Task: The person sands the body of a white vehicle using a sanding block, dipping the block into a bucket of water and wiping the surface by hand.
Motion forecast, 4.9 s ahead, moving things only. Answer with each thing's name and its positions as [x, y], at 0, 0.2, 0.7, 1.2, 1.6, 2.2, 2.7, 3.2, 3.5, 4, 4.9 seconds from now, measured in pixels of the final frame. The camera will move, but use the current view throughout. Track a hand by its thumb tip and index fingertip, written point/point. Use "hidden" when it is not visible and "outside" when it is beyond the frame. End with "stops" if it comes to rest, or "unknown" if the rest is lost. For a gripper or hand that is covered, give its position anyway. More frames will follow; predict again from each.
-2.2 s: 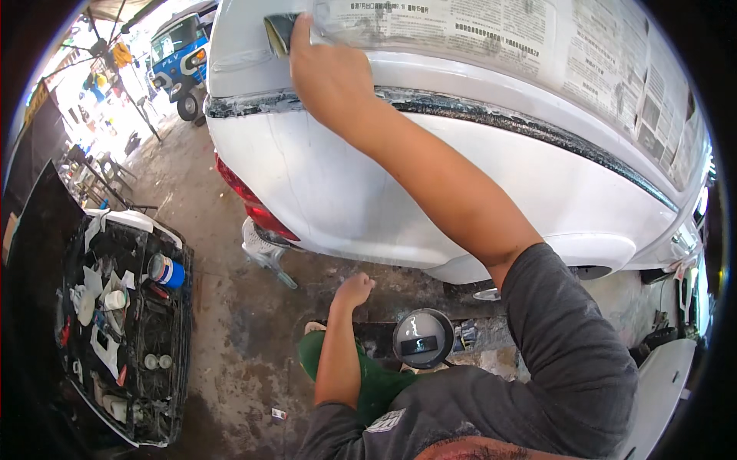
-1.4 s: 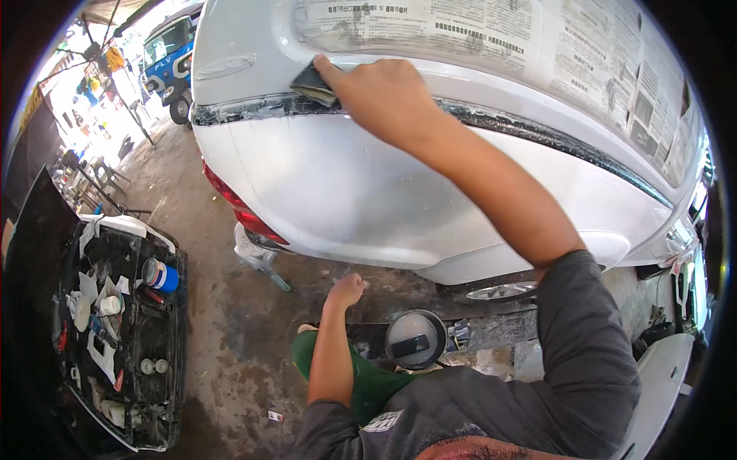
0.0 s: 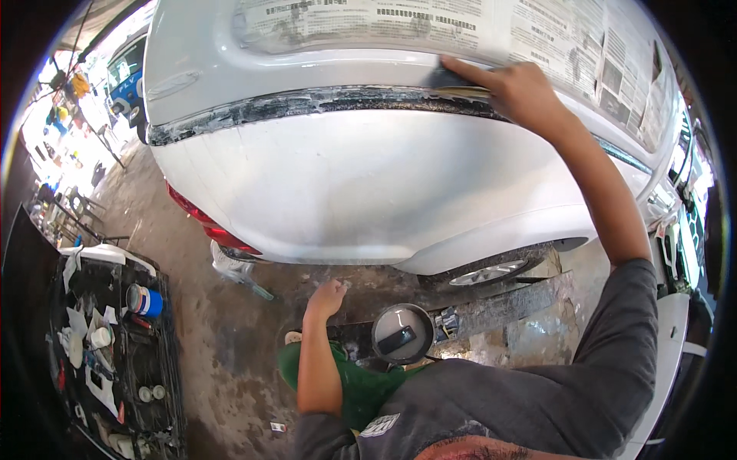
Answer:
sandpaper-wrapped sanding block: [454, 79] [428, 80] [480, 216] [444, 295] [428, 324] [497, 93] [445, 74] [385, 74] [405, 78] [353, 75] [440, 253]
left hand: [344, 288]/[338, 290] [345, 288]/[339, 290] [352, 292]/[345, 291] [376, 318]/[368, 312] [366, 302]/[357, 298] [355, 288]/[348, 284] [352, 290]/[344, 285] [348, 288]/[342, 284] [349, 291]/[342, 286] [349, 294]/[341, 287] [434, 282]/[430, 252]
right hand: [480, 80]/[433, 55] [463, 85]/[417, 56] [495, 225]/[463, 208] [403, 338]/[402, 333] [429, 329]/[428, 325] [490, 99]/[494, 91] [436, 86]/[444, 73] [398, 85]/[400, 74] [392, 83]/[396, 73] [351, 76]/[343, 70] [441, 257]/[444, 247]

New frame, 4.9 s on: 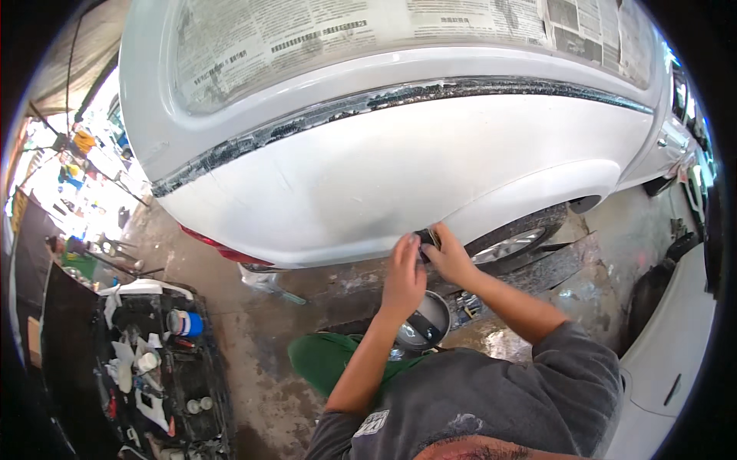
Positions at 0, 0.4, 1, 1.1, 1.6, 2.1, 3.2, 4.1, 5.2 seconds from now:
sandpaper-wrapped sanding block: [426, 239] [409, 205] [358, 94] [373, 81] [280, 110] [341, 88] [437, 76] hidden [425, 273]
left hand: [424, 268]/[417, 240] [401, 207]/[409, 192] [359, 104]/[368, 75] [363, 98]/[369, 66] [283, 128]/[293, 101] [334, 107]/[348, 85] [415, 83]/[435, 65] [357, 109]/[365, 76] [420, 281]/[419, 275]
right hand: [428, 242]/[430, 233] [452, 254]/[443, 235] [488, 320]/[489, 314] [487, 321]/[489, 313] [482, 316]/[485, 307] [467, 297]/[467, 286] [446, 295]/[446, 282] [450, 296]/[449, 290] [423, 270]/[416, 273]

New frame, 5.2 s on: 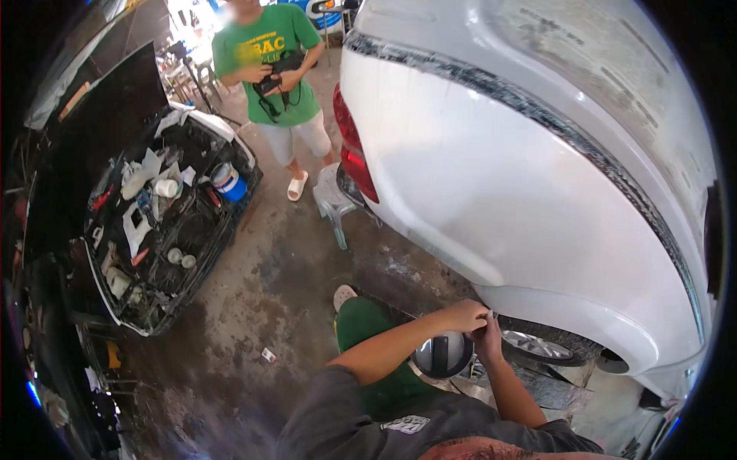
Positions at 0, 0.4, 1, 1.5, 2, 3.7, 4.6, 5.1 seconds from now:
sandpaper-wrapped sanding block: [488, 316] [454, 342] hidden hidden [469, 335] [489, 315] stops
left hand: [482, 319]/[483, 314] [476, 310]/[475, 302] [458, 333]/[462, 318] [450, 338]/[452, 327] [462, 329]/[470, 324] [483, 313]/[487, 301] [492, 311]/[486, 306] [490, 311]/[483, 309]
right hand: [489, 312]/[479, 308] [453, 345]/[449, 339] [437, 353]/[437, 346] [439, 351]/[439, 349] [469, 342]/[474, 339] [489, 316]/[487, 313] [492, 315]/[492, 316] [496, 315]/[497, 320]

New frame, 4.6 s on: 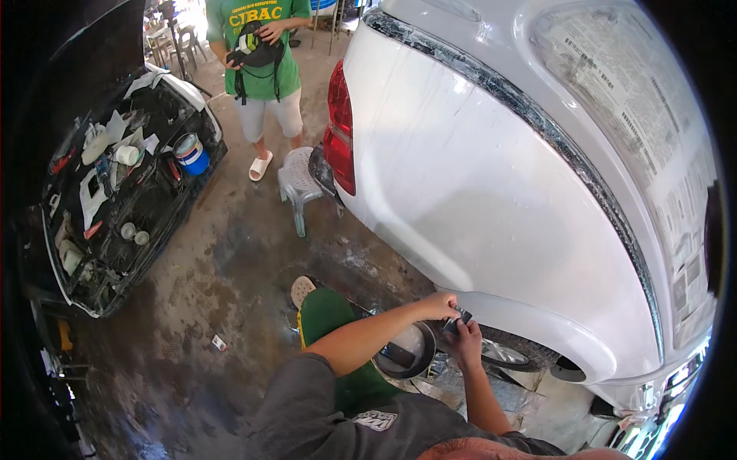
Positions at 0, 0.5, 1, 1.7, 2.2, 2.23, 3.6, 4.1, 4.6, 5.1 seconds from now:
sandpaper-wrapped sanding block: [457, 320] [456, 317] [452, 316] [455, 321] [456, 320] [456, 319] [456, 323] [453, 326] [456, 325] [391, 350]
left hand: [459, 317]/[453, 312] [458, 317]/[450, 314] [452, 316]/[448, 310] [456, 319]/[452, 316] [457, 316]/[449, 316] [457, 317]/[449, 316] [458, 316]/[455, 316] [457, 314]/[453, 314] [450, 329]/[442, 330] [387, 334]/[385, 328]
right hand: [460, 321]/[459, 322] [463, 321]/[463, 326] [460, 320]/[463, 323] [462, 322]/[467, 325] [461, 320]/[466, 325] [461, 320]/[466, 325] [464, 321]/[467, 323] [463, 321]/[460, 325] [463, 324]/[462, 327] [394, 356]/[394, 353]

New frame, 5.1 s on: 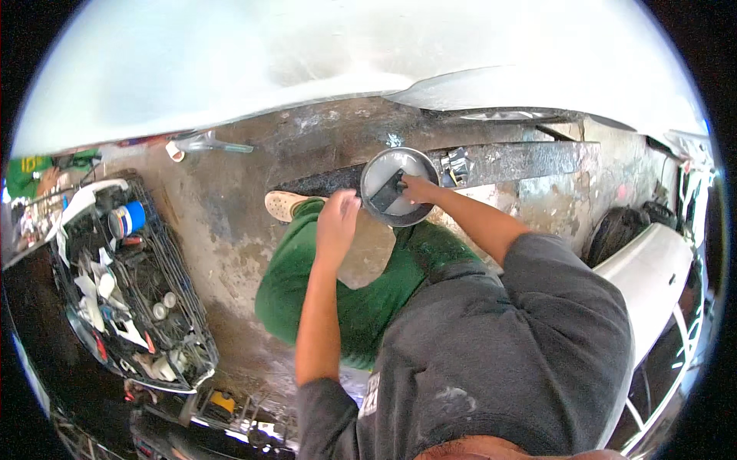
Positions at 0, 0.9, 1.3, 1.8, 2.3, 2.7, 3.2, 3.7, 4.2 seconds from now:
sandpaper-wrapped sanding block: [400, 184] [386, 229] [399, 259] [536, 214] [667, 139] hidden hidden hidden hidden
left hand: [359, 200]/[354, 193] [391, 243]/[385, 234] [407, 261]/[396, 256] [528, 213]/[525, 207] [495, 183]/[488, 173] [415, 197]/[384, 184] [419, 205]/[389, 187] unknown
right hand: [407, 189]/[406, 185] [381, 224]/[385, 215] [405, 253]/[409, 248] [548, 219]/[540, 204] [662, 146]/[666, 139] unknown

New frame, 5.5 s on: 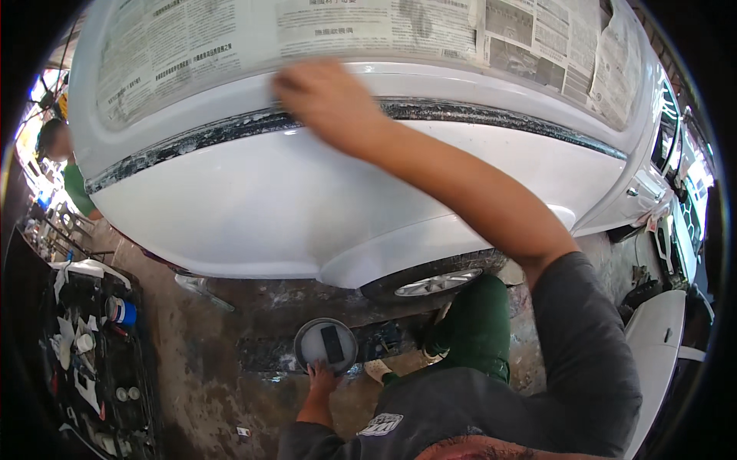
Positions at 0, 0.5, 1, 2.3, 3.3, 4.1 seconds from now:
sandpaper-wrapped sanding block: [281, 92] [397, 84] [448, 89] [443, 95] [389, 84] [361, 78]
right hand: [300, 106]/[293, 98] [390, 98]/[375, 82] [457, 101]/[440, 78] [433, 98]/[433, 90] [391, 93]/[380, 79] [361, 83]/[369, 59]

